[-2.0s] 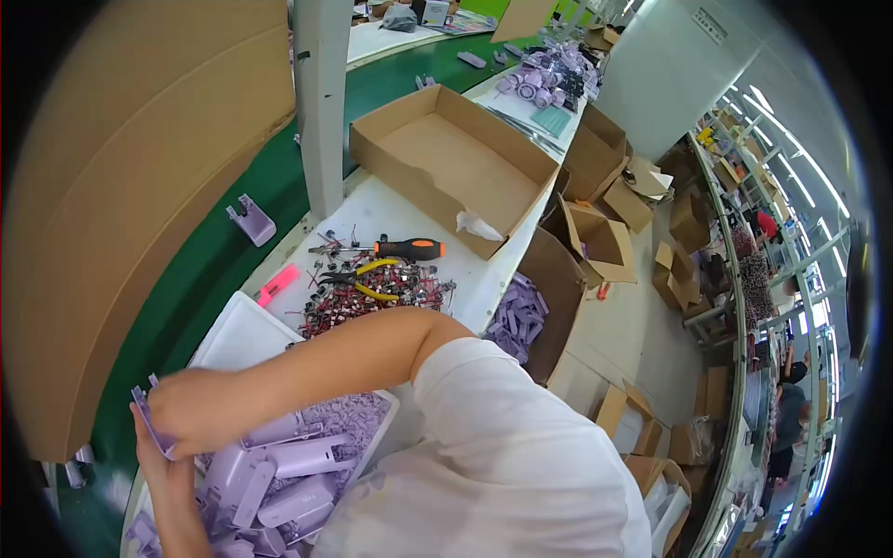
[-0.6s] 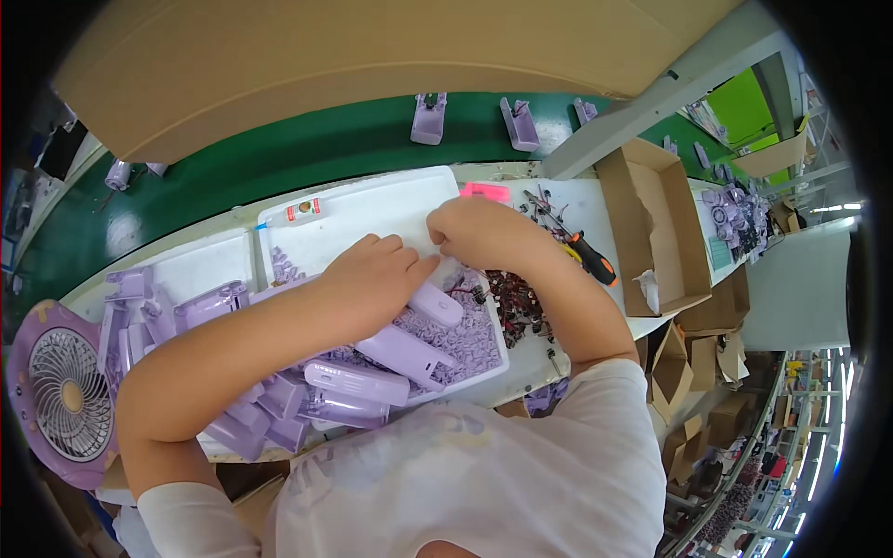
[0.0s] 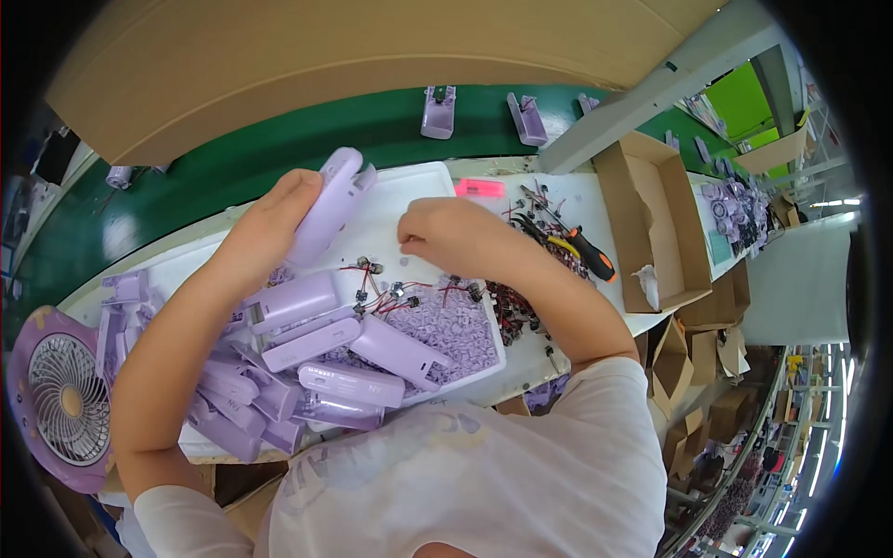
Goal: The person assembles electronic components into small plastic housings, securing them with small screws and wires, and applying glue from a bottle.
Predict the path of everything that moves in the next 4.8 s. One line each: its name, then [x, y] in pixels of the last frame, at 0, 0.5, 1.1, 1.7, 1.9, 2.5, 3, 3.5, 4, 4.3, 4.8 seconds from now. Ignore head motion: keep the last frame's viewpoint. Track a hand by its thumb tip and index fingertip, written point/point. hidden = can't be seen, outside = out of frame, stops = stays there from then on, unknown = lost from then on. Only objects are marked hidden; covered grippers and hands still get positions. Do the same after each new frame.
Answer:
purple plastic housing: [331, 206] [299, 205] [277, 222] [288, 238] [301, 246] [311, 263] [308, 261] [308, 264] [313, 238] [315, 220] [250, 202]
small wired switch: hidden hidden hidden hidden [352, 209] [341, 183] [336, 207] [332, 215] [335, 199] [337, 172] [327, 151]
left hand: [323, 181]/[329, 194] [316, 174]/[322, 195] [313, 176]/[322, 200] [287, 170]/[344, 205] [307, 174]/[361, 210] [324, 188]/[360, 215] [300, 182]/[356, 218] [306, 182]/[360, 209] [298, 165]/[359, 199] [302, 143]/[358, 174] [294, 147]/[335, 168]
right hand: [412, 248]/[413, 241] [382, 273]/[385, 260] [390, 281]/[377, 273] [379, 281]/[370, 274] [352, 238]/[347, 226] [338, 206]/[337, 199] [347, 209]/[344, 194] [347, 218]/[346, 205] [345, 207]/[342, 190] [345, 177]/[337, 160] [333, 223]/[334, 209]

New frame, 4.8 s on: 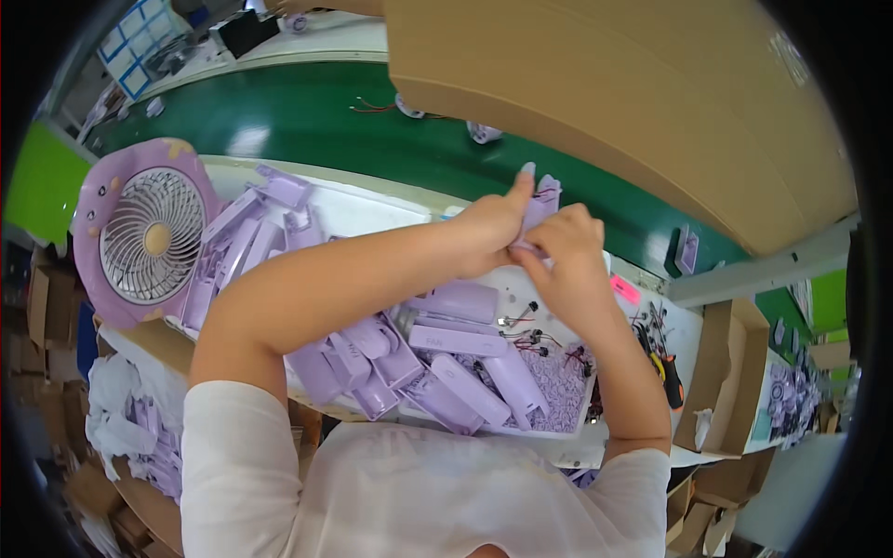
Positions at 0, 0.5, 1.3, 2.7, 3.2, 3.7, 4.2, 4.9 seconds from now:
purple plastic housing: [539, 209] [589, 190] [685, 251] stops
purple plastic housing: [396, 258] [388, 261] [497, 255] [525, 281] [526, 269] [547, 228] [556, 195] [587, 209]
purple plastic housing: [455, 300] [455, 300] [455, 300] [455, 300] [455, 300] [455, 300] [461, 307] [459, 252]
small wired switch: hidden hidden hidden [511, 250] [515, 240] [524, 207] hidden hidden
left hand: [520, 174]/[535, 209] [371, 284]/[391, 237] [491, 255]/[482, 239] [507, 220]/[515, 273] [510, 208]/[520, 257] [492, 190]/[516, 227] [451, 312]/[456, 282] [434, 260]/[451, 220]
right hand: [520, 252]/[530, 242] [574, 213]/[579, 204] [543, 312]/[541, 305] [516, 259]/[529, 252] [519, 250]/[529, 231] [498, 274]/[508, 262] [545, 212]/[546, 211] [513, 297]/[524, 292]

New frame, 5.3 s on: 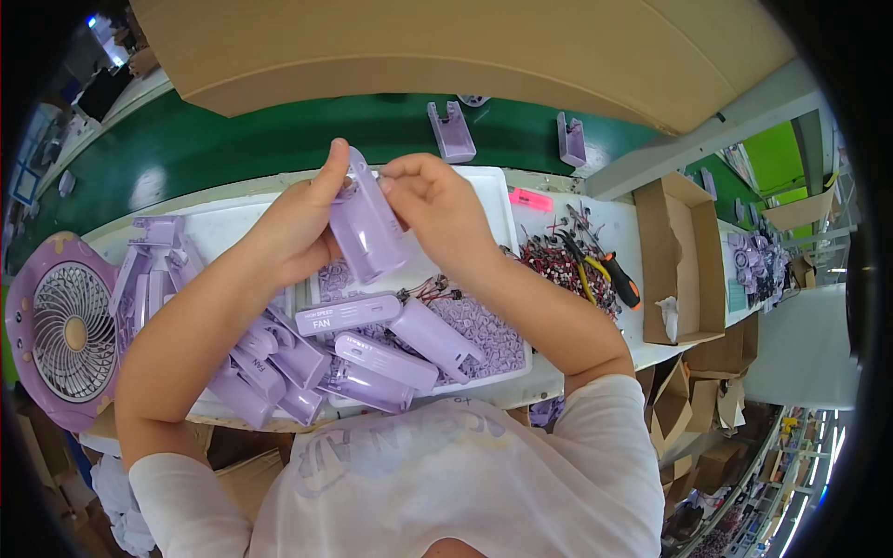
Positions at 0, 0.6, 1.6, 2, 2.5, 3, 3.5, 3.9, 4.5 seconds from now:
purple plastic housing: [366, 220] [361, 241] [363, 244] [366, 230] [354, 204] [409, 120] [431, 128] stops
purple plastic housing: [347, 314] [347, 314] [347, 314] [347, 314] [347, 314] [365, 303] [337, 240] [325, 232] [347, 247]
small wired switch: [380, 176] [370, 203] hidden hidden [353, 178] hidden hidden hidden hidden
left hand: [338, 135]/[377, 180] [345, 148]/[399, 195] [349, 151]/[394, 193] [346, 145]/[394, 180] [319, 139]/[384, 168] [374, 323]/[371, 291] [340, 231]/[355, 210] [346, 202]/[355, 209] [363, 213]/[377, 226]
right hand: [383, 186]/[382, 178] [385, 209]/[378, 193] [379, 218]/[380, 211] [376, 197]/[373, 182] [370, 256]/[373, 218] [404, 144]/[409, 139] [417, 273]/[421, 267] [412, 293]/[413, 287] [413, 258]/[413, 249]

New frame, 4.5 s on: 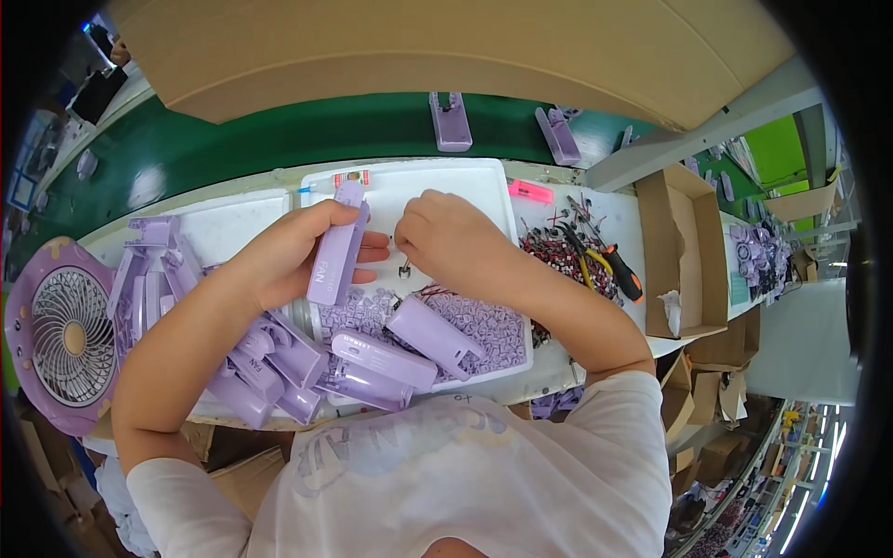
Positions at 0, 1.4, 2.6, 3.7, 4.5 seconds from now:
purple plastic housing: [339, 246] [345, 246] [346, 246] [358, 249] [358, 230]
small wired switch: [405, 266] [399, 246] [367, 206] hidden [370, 195]
left hand: [357, 209]/[372, 221] [357, 207]/[377, 225] [343, 187]/[390, 210] [357, 193]/[396, 221] [350, 174]/[386, 197]
right hand: [410, 253]/[409, 244] [408, 252]/[411, 243] [379, 216]/[380, 202] [379, 222]/[381, 215] [391, 192]/[386, 156]

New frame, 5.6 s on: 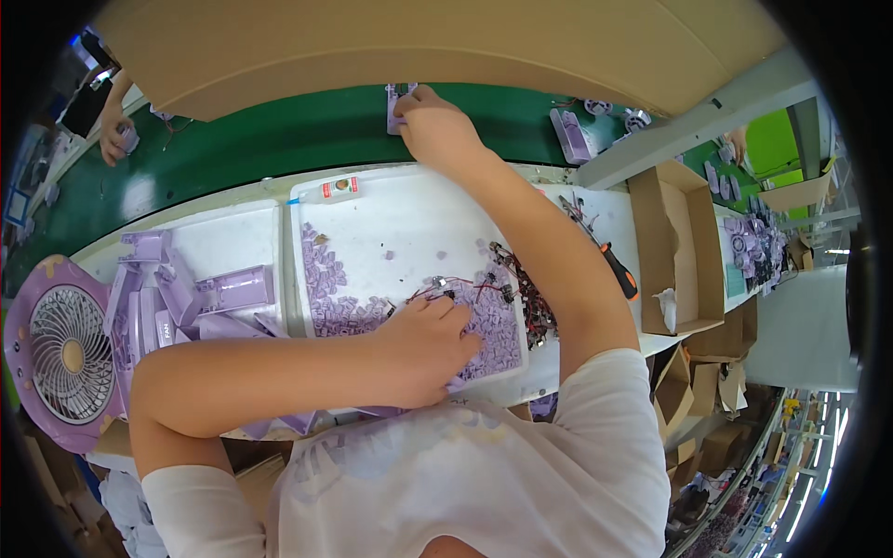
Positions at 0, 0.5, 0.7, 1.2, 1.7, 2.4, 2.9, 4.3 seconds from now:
purple plastic housing: [400, 109] [420, 111] stops
purple plastic housing: [458, 365] [347, 212] [315, 202] [327, 222] [351, 251] [352, 259] [351, 267] [356, 260]
left hand: [439, 385]/[464, 347] [344, 167]/[378, 187] [302, 148]/[343, 170] [319, 169]/[352, 199] [342, 189]/[382, 216] [347, 188]/[385, 221] [351, 198]/[386, 235] [348, 195]/[387, 229]
right hand: [400, 125]/[403, 118] [433, 283]/[435, 270] [423, 297]/[422, 278] [402, 326]/[401, 310] [380, 221]/[372, 211] [381, 225]/[386, 211] [377, 235]/[386, 218] [377, 223]/[385, 221]

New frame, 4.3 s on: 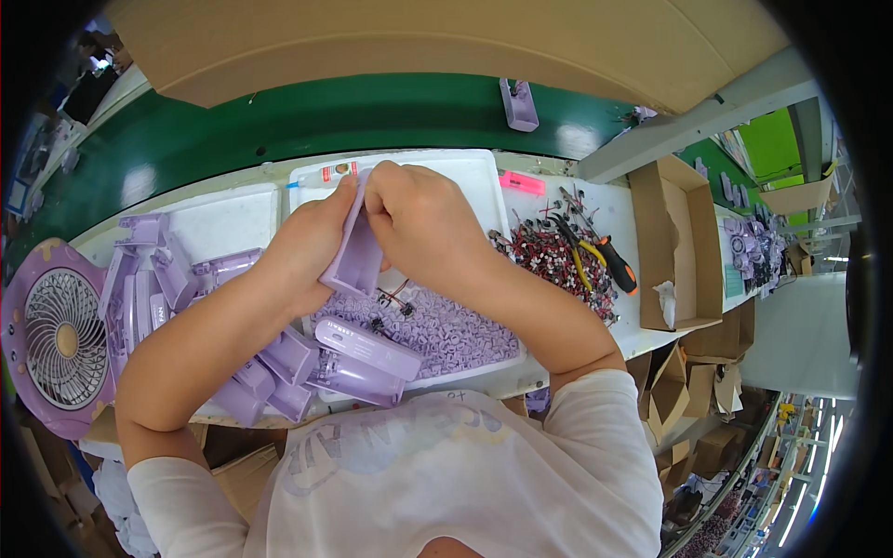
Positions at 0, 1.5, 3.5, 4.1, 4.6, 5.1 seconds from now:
purple plastic housing: [354, 244] [348, 230] [464, 109] stops
purple plastic housing: [367, 347] [367, 347] [367, 332] [358, 263] [344, 209] [338, 224]
small wired switch: hidden hidden [391, 252] [401, 141] [375, 214] [384, 179]
left hand: [348, 178]/[386, 213] [337, 169]/[375, 189] [349, 349]/[351, 320] [354, 252]/[363, 267] [319, 156]/[361, 175] [320, 164]/[369, 195]
right hand: [377, 206]/[385, 204] [367, 202]/[371, 181] [407, 258]/[421, 242] [387, 179]/[400, 170] [366, 213]/[374, 198] [375, 187]/[375, 157]

